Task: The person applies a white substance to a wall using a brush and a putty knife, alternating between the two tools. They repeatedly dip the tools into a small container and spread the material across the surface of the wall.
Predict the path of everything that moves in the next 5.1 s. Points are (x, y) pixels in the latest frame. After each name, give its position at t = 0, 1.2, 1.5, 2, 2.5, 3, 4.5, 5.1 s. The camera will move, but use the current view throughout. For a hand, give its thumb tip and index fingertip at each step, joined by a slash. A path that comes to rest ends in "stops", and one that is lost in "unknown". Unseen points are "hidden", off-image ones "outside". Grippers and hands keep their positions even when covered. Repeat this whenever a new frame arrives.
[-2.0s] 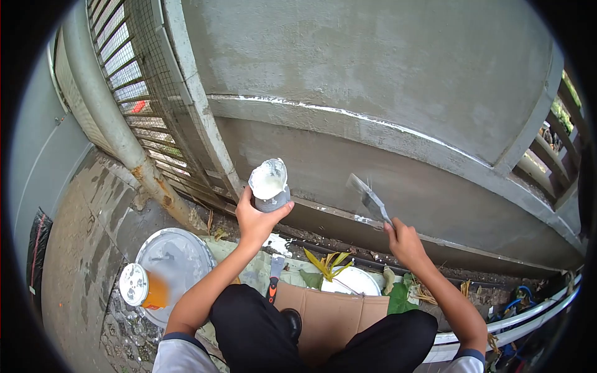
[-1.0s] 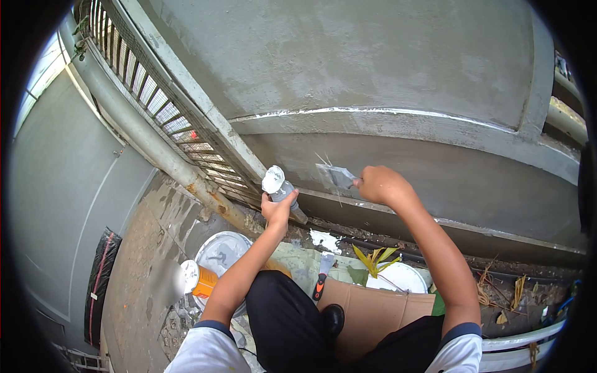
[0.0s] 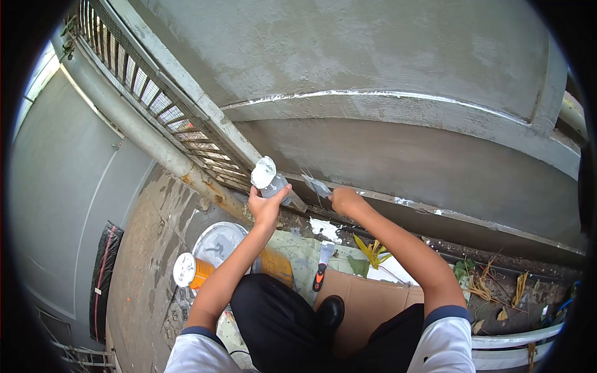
small plastic paint container: (268, 178) (266, 174) (262, 176) (283, 170) (293, 167) (295, 168) (304, 189) (313, 197)
gray paintbrush: (319, 188) (314, 194) (324, 179) (352, 187) (336, 202) (361, 205) (353, 182) (348, 194)
left hand: (288, 185)/(269, 179) (289, 182)/(267, 171) (285, 184)/(262, 173) (305, 179)/(281, 168) (315, 177)/(292, 166) (316, 177)/(294, 165) (303, 205)/(290, 181) (310, 213)/(308, 186)
right hand: (329, 198)/(337, 201) (323, 208)/(329, 211) (329, 193)/(333, 201) (354, 203)/(353, 211) (342, 219)/(344, 227) (354, 223)/(351, 231) (378, 180)/(384, 180) (367, 191)/(378, 199)

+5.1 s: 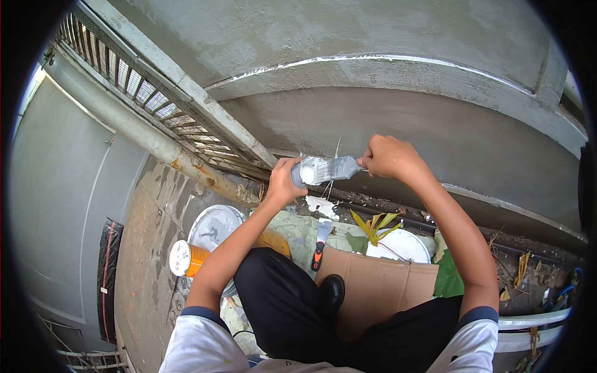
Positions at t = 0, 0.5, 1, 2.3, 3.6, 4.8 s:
small plastic paint container: (306, 173) (312, 174) (313, 174) (304, 165) (297, 162) (284, 169)
gray paintbrush: (341, 168) (342, 172) (341, 173) (334, 164) (329, 158) (320, 142)
left hand: (304, 189)/(300, 161) (306, 190)/(308, 162) (307, 189)/(309, 161) (308, 184)/(295, 158) (309, 181)/(289, 163) (300, 180)/(277, 174)
right hand: (362, 164)/(374, 172) (359, 168)/(370, 176) (355, 168)/(368, 176) (350, 164)/(360, 161) (346, 165)/(357, 156) (339, 156)/(344, 149)

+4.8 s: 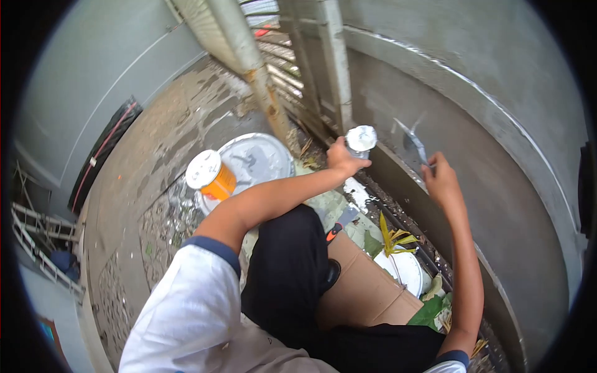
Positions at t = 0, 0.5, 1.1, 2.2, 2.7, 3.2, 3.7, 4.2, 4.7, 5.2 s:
small plastic paint container: (360, 143) (376, 149) (379, 150) (332, 120) (329, 120) (336, 120) (338, 121) (337, 122) (340, 123) (343, 124)
gray paintbrush: (416, 144) (428, 142) (432, 137) (401, 167) (376, 138) (381, 169) (406, 187) (401, 154) (409, 163) (403, 163)
left hand: (368, 162)/(348, 143) (378, 174)/(358, 153) (381, 175)/(360, 155) (352, 136)/(334, 115) (350, 137)/(332, 115) (356, 139)/(339, 116) (359, 141)/(341, 117) (358, 142)/(340, 117) (360, 143)/(343, 118) (363, 145)/(346, 120)
right hand: (424, 167)/(431, 164) (436, 166)/(439, 168) (442, 165)/(445, 165) (392, 185)/(392, 187) (375, 155)/(375, 159) (380, 187)/(379, 190) (393, 204)/(393, 205) (399, 170)/(398, 174) (407, 180)/(407, 184) (402, 179)/(402, 183)

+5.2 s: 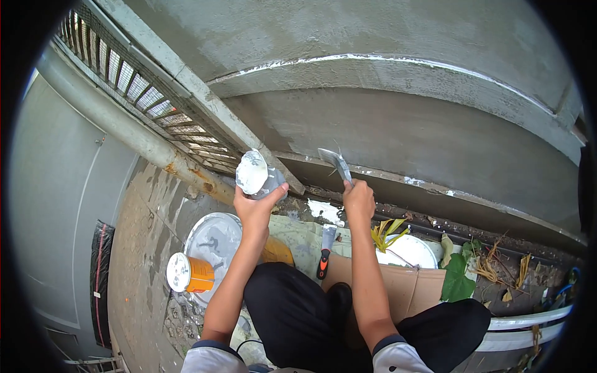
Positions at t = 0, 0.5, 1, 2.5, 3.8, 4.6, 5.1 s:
small plastic paint container: (257, 176) (254, 175) (250, 175) (254, 174) (323, 148) (415, 194) (406, 213)
gray paintbrush: (341, 167) (310, 166) (311, 157) (298, 158) (498, 219) (564, 210) (550, 208)
left hand: (284, 185)/(259, 170) (281, 184)/(255, 169) (277, 184)/(253, 171) (280, 182)/(256, 169) (347, 168)/(322, 141) (415, 221)/(407, 183) (402, 241)/(412, 196)
right hand: (348, 183)/(352, 185) (318, 181)/(323, 181) (319, 174)/(324, 175) (305, 171)/(311, 178) (504, 243)/(505, 248) (553, 232)/(547, 231) (535, 224)/(534, 214)

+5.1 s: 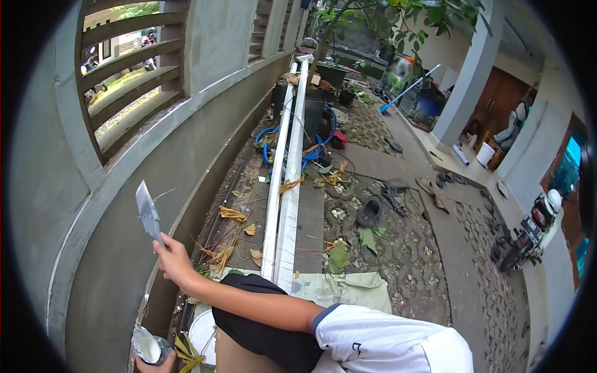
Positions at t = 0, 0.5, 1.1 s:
small plastic paint container: (150, 347) (145, 345) (138, 343)

